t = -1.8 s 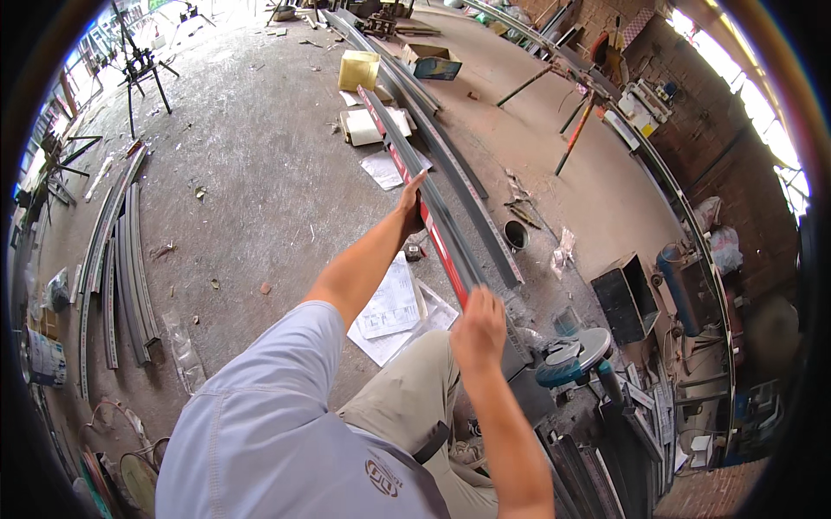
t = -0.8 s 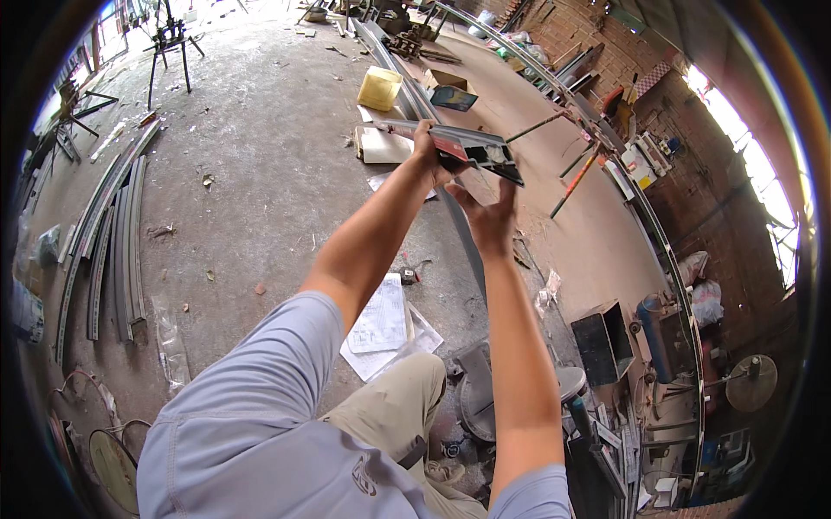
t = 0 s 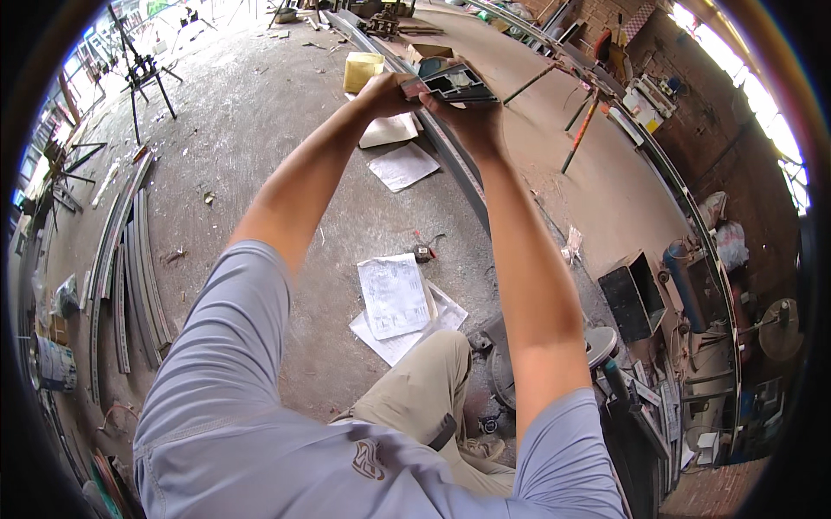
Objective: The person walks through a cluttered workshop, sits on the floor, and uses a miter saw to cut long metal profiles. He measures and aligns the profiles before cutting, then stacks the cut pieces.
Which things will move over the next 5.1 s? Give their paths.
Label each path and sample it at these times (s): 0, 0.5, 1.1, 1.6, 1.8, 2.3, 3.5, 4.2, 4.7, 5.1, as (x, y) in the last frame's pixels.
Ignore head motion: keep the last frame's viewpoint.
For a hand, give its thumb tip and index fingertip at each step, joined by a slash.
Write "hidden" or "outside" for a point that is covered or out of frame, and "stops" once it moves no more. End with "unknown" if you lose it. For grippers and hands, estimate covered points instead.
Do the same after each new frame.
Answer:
dark metal profile with red film: (441, 86) (441, 65) (420, 75) (426, 72) (429, 79) (436, 75) (469, 221) (452, 255) (455, 263) (458, 253)
left hand: (420, 106)/(419, 90) (415, 91)/(407, 78) (401, 99)/(394, 81) (405, 96)/(397, 81) (412, 102)/(406, 84) (415, 102)/(410, 78) (454, 203)/(458, 202) (453, 257)/(461, 258) (463, 273)/(470, 268) (471, 315)/(485, 294)
right hand: (424, 98)/(449, 67) (415, 80)/(441, 40) (463, 54)/(436, 38) (469, 51)/(434, 35) (472, 53)/(435, 47) (479, 39)/(445, 37) (562, 337)/(549, 300) (495, 508)/(504, 509) (489, 515)/(501, 514) (519, 475)/(540, 471)

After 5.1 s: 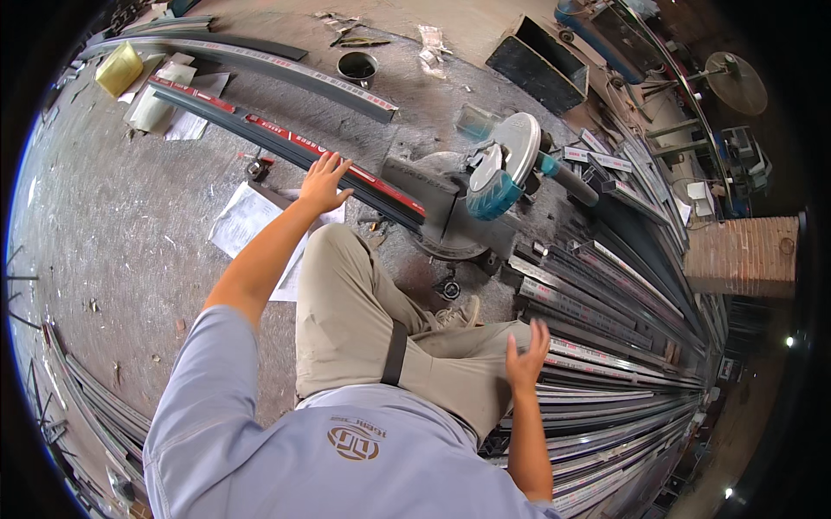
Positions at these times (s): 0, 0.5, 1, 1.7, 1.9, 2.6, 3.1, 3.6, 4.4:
dark metal profile with red film: (288, 143) (272, 134) (276, 128) (298, 133) (309, 137) (306, 139) (322, 151) (325, 153) (332, 153)
left hand: (349, 191)/(349, 159) (372, 181)/(359, 161) (380, 174)/(364, 150) (379, 168)/(361, 151) (377, 169)/(361, 146) (345, 173)/(338, 147) (369, 184)/(358, 159) (383, 187)/(374, 150) (422, 185)/(398, 159)
right hand: (512, 337)/(533, 321) (505, 222)/(533, 178) (512, 210)/(549, 157) (530, 192)/(551, 146) (534, 174)/(550, 151) (531, 174)/(545, 153) (529, 174)/(544, 154) (532, 170)/(543, 151) (536, 172)/(547, 150)

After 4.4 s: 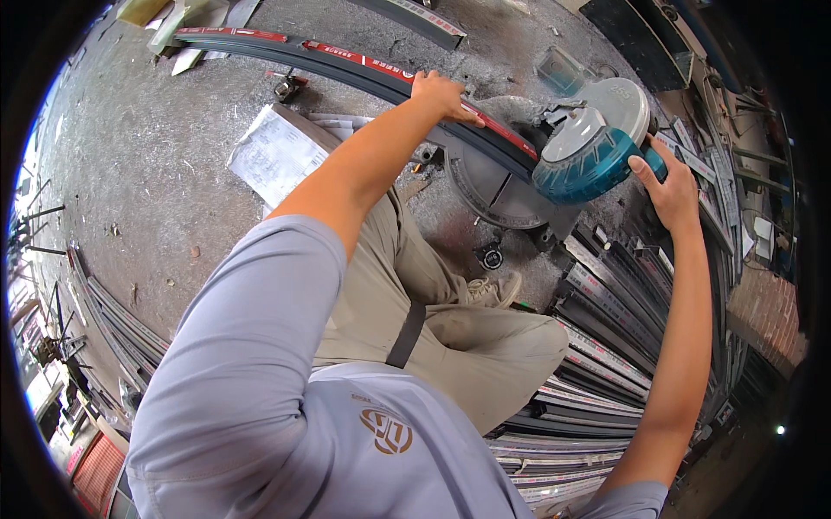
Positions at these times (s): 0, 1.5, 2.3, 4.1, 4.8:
dark metal profile with red film: (377, 75) (394, 85) (402, 90) (321, 51) (313, 54)
teal and silver miter saw: (592, 140) (575, 150) (580, 157) (586, 123) (588, 129)
left hand: (482, 129)/(458, 91) (480, 131)/(489, 115) (478, 143)/(500, 118) (480, 132)/(491, 115) (424, 114)/(424, 71)
right hand: (631, 160)/(646, 133) (626, 181)/(646, 198) (626, 223)/(637, 195) (646, 176)/(662, 172) (635, 164)/(651, 162)

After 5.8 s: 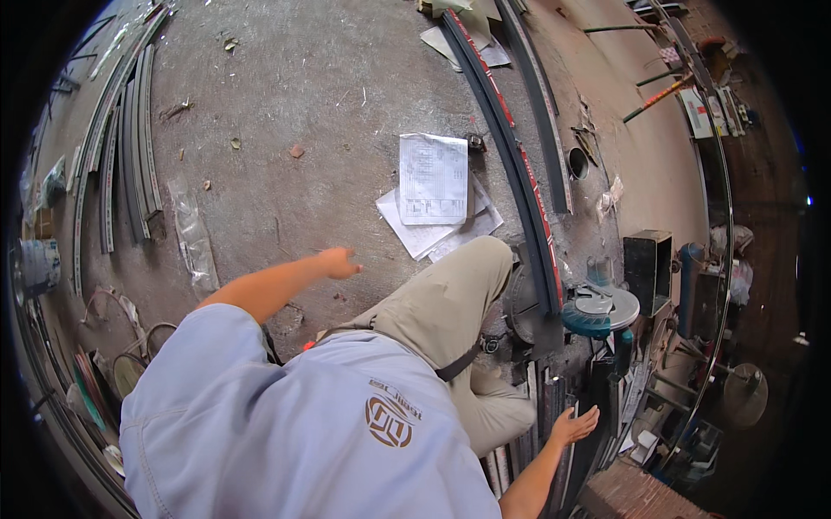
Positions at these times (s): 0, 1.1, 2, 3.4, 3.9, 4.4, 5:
dark metal profile with red film: (517, 156) (517, 156) (497, 112) (460, 88) stops
cream paper sheets: (470, 23) (470, 23) hidden (458, 43) (489, 4) (480, 56) (458, 47)
crumpled white paper sheet: (486, 52) (486, 52) (486, 52) (486, 52) (486, 52) (486, 52) (458, 51)
left hand: (362, 270)/(352, 253) (366, 51)/(346, 52) (379, 92)/(340, 66) (387, 105)/(342, 82) stops
right hand: (576, 409)/(600, 404) (565, 241)/(575, 228) (495, 122)/(510, 120) (471, 52)/(482, 62) (504, 22)/(508, 29) (502, 65)/(499, 70) (487, 56)/(491, 61)

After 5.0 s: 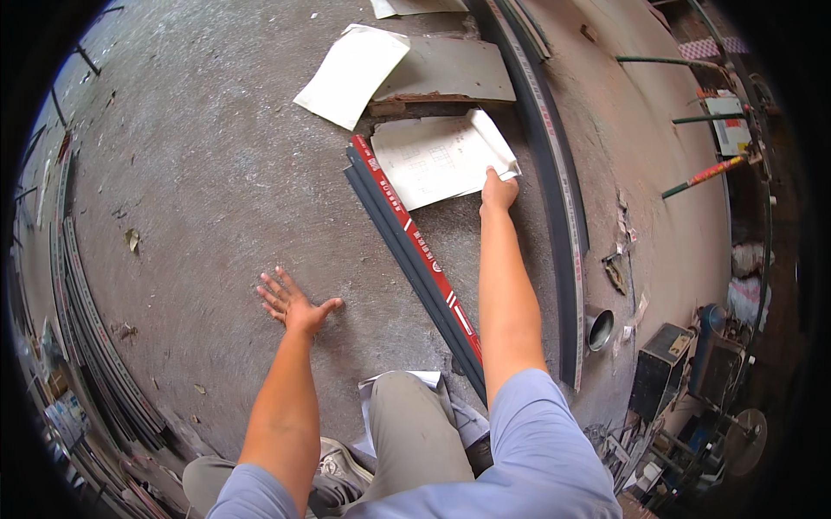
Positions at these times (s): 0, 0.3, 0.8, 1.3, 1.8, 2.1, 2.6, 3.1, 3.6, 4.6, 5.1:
dark metal profile with red film: (448, 305) (448, 305) (448, 305) (448, 305) (448, 305) (449, 310) (490, 276) (536, 492) stops
cream paper sheets: (444, 158) (561, 127) (591, 134) stops
crumpled white paper sheet: (444, 166) (565, 136) (588, 141) (588, 141) (588, 141) (588, 141) (588, 141) (588, 141) (588, 141) (588, 141) hidden
off-white paper with printed drawing: (352, 75) (352, 75) (352, 75) (352, 75) (352, 75) (352, 75) (352, 75) (352, 75) (352, 105) (352, 126) (352, 126)
flat grey rectangular block: (444, 71) (444, 71) (435, 72) (446, 105) (461, 160) stops
right hand: (491, 166)/(498, 166) (596, 170)/(590, 169) (443, 84)/(442, 97) (457, 122)/(452, 133) (472, 188)/(469, 199) (420, 281)/(444, 260) (474, 257)/(494, 253) (385, 151)/(406, 136) (411, 72)/(415, 64) (432, 393)/(425, 389) (503, 462)/(469, 471)

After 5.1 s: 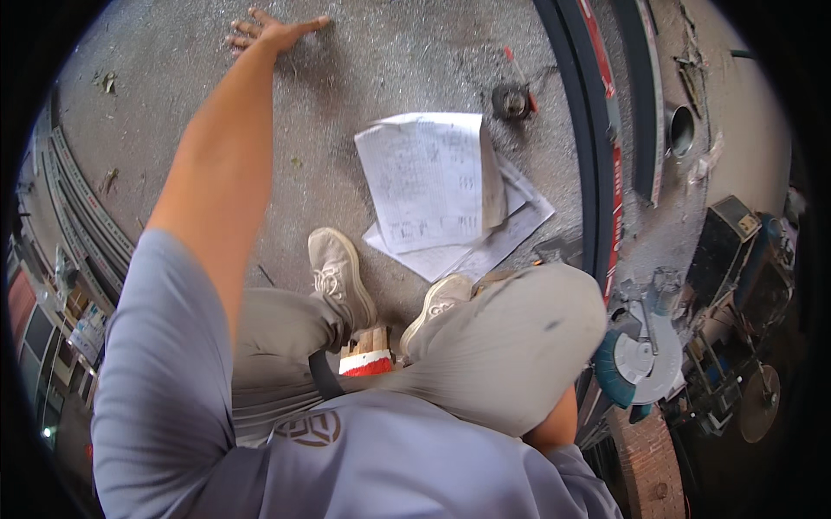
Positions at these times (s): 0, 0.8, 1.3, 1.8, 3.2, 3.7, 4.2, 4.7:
left hand: (320, 25)/(251, 12) outside/(201, 0) (120, 20)/(124, 30) (182, 250)/(212, 230) (328, 389)/(317, 356) (248, 362)/(222, 321) (199, 444)/(170, 414) (305, 366)/(285, 296)
right hand: (568, 275)/(520, 279) (568, 336)/(519, 335) (589, 381)/(565, 360) (554, 422)/(571, 399) (551, 448)/(571, 426) (554, 417)/(591, 405) (512, 446)/(565, 442) (486, 452)/(536, 458)

